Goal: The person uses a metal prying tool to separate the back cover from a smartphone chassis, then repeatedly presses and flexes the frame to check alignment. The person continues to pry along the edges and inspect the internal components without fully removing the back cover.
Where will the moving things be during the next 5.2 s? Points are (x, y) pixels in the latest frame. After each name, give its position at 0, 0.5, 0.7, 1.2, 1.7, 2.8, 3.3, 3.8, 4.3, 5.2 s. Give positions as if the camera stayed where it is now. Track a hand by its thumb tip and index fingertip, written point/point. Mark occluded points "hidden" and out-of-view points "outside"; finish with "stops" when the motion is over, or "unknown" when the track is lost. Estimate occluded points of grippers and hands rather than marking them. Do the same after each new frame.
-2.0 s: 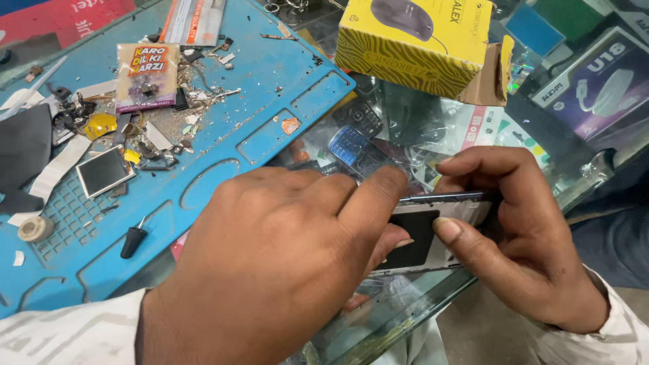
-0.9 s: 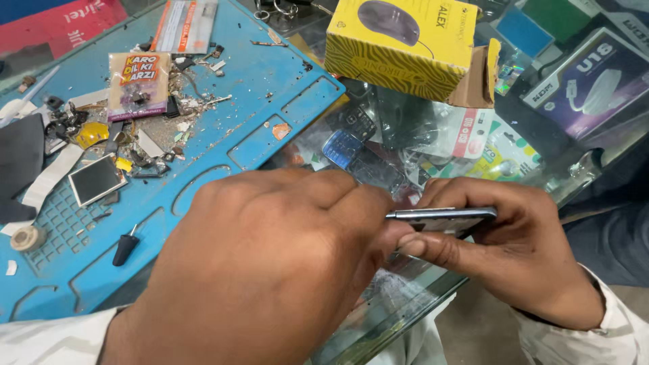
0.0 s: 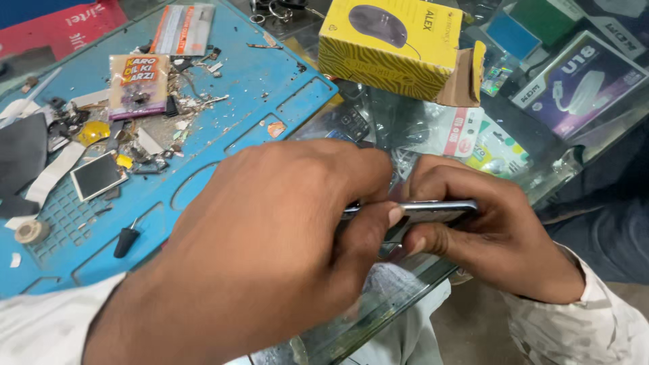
stripped smartphone chassis: (385, 211) (360, 206) (362, 202) (360, 198) (343, 224) (357, 220) (350, 203) (348, 195) (365, 202) (369, 190)
left hand: (375, 223)/(359, 216) (240, 252)/(228, 173) (238, 253)/(227, 194) (255, 280)/(227, 167) (228, 242)/(225, 182) (297, 241)/(292, 218) (289, 207)/(277, 191) (274, 190)/(275, 171) (304, 220)/(271, 189) (275, 234)/(263, 147)
right hand: (405, 244)/(415, 230) (425, 193)/(420, 169) (424, 190)/(428, 134) (437, 166)/(431, 139) (406, 224)/(386, 193) (340, 236)/(364, 188) (341, 208)/(396, 214) (356, 206)/(398, 210) (397, 198)/(401, 171) (421, 183)/(436, 129)

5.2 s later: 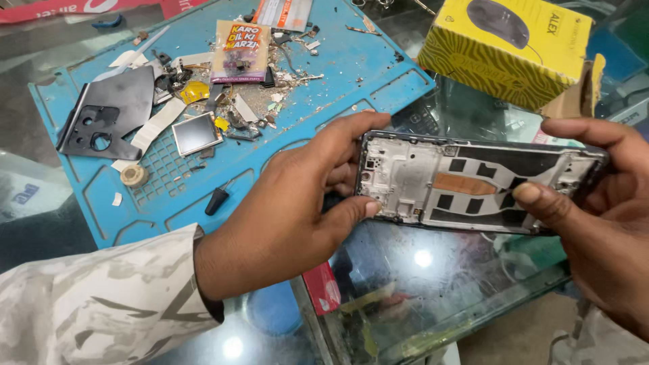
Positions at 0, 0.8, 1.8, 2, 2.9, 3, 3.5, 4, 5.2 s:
stripped smartphone chassis: (475, 182) (472, 182) (472, 184) (474, 184) (471, 183) (472, 181) (485, 200) (483, 148) (469, 204)
left hand: (372, 209)/(384, 118) (359, 178)/(383, 120) (358, 172)/(383, 128) (360, 171)/(385, 127) (366, 185)/(381, 126) (367, 193)/(379, 123) (340, 186)/(372, 182) (342, 178)/(381, 161) (373, 188)/(387, 145)
right hand: (527, 186)/(553, 131) (525, 181)/(545, 131) (523, 182)/(544, 132) (525, 183)/(545, 131) (523, 182)/(548, 132) (527, 185)/(548, 135) (548, 192)/(558, 119) (627, 168)/(593, 155) (539, 233)/(580, 173)

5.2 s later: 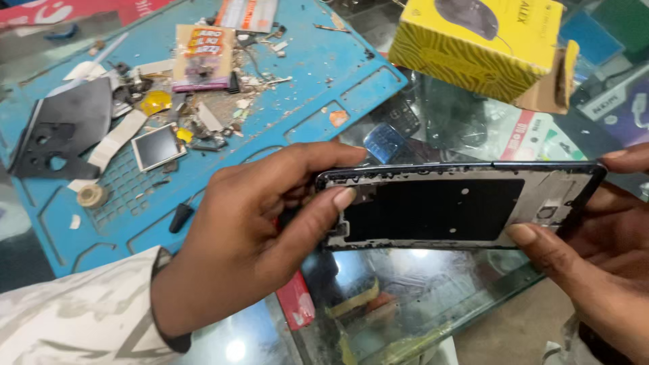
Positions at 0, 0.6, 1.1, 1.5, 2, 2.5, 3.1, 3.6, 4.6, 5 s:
stripped smartphone chassis: (452, 206) (483, 251) (438, 311) (427, 315) (436, 336) (467, 272) (507, 250) (500, 256) (477, 233) (476, 240)
left hand: (348, 197)/(361, 152) (375, 233)/(385, 220) (466, 236)/(477, 240) (501, 220)/(468, 196) (485, 240)/(481, 192) (457, 320)/(505, 186) (408, 254)/(391, 215) (421, 255)/(421, 226) (416, 225)/(396, 170) (402, 233)/(392, 204)
right hand: (525, 230)/(564, 167) (504, 294)/(488, 242) (476, 364)/(448, 336) (444, 359)/(414, 315) outside/(409, 344) (514, 342)/(481, 298) (607, 284)/(555, 221) (461, 265)/(495, 234) (450, 250)/(508, 249) (463, 262)/(492, 229)

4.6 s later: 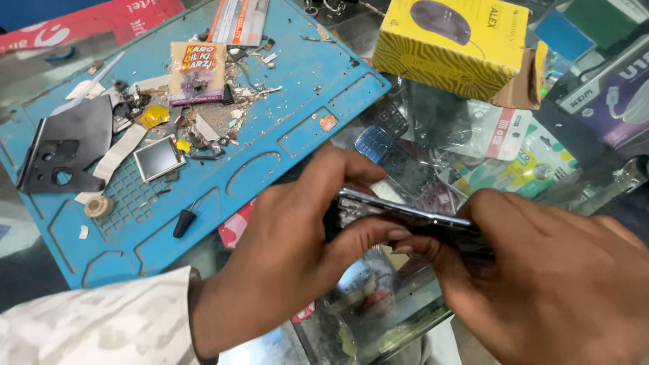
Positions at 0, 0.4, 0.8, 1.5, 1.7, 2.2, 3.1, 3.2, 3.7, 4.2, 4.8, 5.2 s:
stripped smartphone chassis: (451, 229) (451, 236) (454, 233) (483, 248) (466, 262) (463, 287) (443, 238) (438, 236) (446, 225) (444, 227) (445, 211) (438, 211)
left hand: (392, 225)/(370, 174) (381, 233)/(370, 207) (382, 233)/(362, 204) (389, 245)/(369, 227) (387, 275)/(382, 229) (400, 276)/(424, 255) (395, 259)/(407, 239) (398, 257)/(408, 238) (394, 240)/(403, 218) (398, 239)/(397, 195) (382, 216)/(368, 186) (382, 221)/(372, 178)
right hand: (431, 247)/(483, 242) (443, 258)/(467, 225) (444, 241)/(476, 221) (514, 288)/(497, 219) (488, 285)/(462, 249) (486, 309)/(463, 266) (492, 253)/(456, 225) (484, 249)/(457, 219) (504, 228)/(462, 207) (507, 233)/(466, 211) (497, 208)/(467, 189) (488, 217)/(464, 192)

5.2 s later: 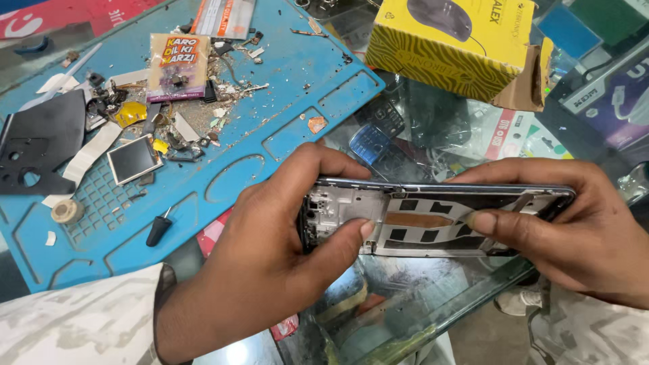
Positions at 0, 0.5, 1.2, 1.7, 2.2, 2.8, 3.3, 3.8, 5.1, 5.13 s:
stripped smartphone chassis: (430, 218) (428, 217) (430, 209) (433, 210) (428, 206) (435, 194) (448, 247) (445, 222) (442, 233) (441, 232)
left hand: (368, 230)/(358, 183) (366, 221)/(354, 183) (356, 222)/(353, 170) (356, 215)/(353, 157) (351, 215)/(347, 174) (364, 277)/(367, 135) (402, 251)/(445, 195) (351, 243)/(375, 215) (339, 210)/(373, 206) (337, 207)/(375, 202)
right hand: (484, 223)/(459, 196) (480, 214)/(461, 184) (477, 204)/(472, 161) (485, 203)/(482, 175) (476, 197)/(485, 171) (521, 165)/(512, 151) (581, 214)/(500, 189) (501, 237)/(485, 203) (494, 225)/(473, 200) (495, 225)/(473, 199)

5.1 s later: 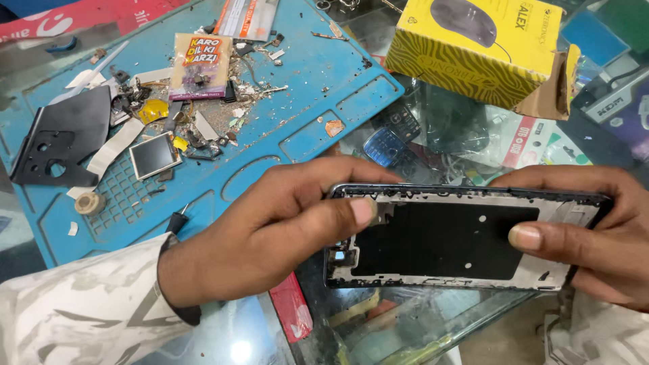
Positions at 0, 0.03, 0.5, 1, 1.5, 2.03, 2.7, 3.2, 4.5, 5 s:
stripped smartphone chassis: (458, 237) (458, 236) (455, 237) (455, 229) (455, 230) (456, 235) (469, 221) (472, 223) (428, 286) (427, 271)
left hand: (358, 210)/(391, 208) (356, 208)/(393, 204) (377, 228)/(398, 196) (378, 225)/(395, 162) (339, 219)/(381, 180) (354, 217)/(393, 183) (377, 226)/(400, 170) (360, 212)/(390, 209) (378, 262)/(339, 280) (366, 204)/(378, 242)
right hand: (512, 231)/(490, 205) (513, 231)/(490, 205) (507, 231)/(488, 203) (502, 224)/(488, 200) (501, 222)/(484, 198) (504, 228)/(487, 199) (521, 215)/(503, 189) (513, 265)/(489, 224) (470, 304)/(447, 287) (471, 277)/(459, 254)

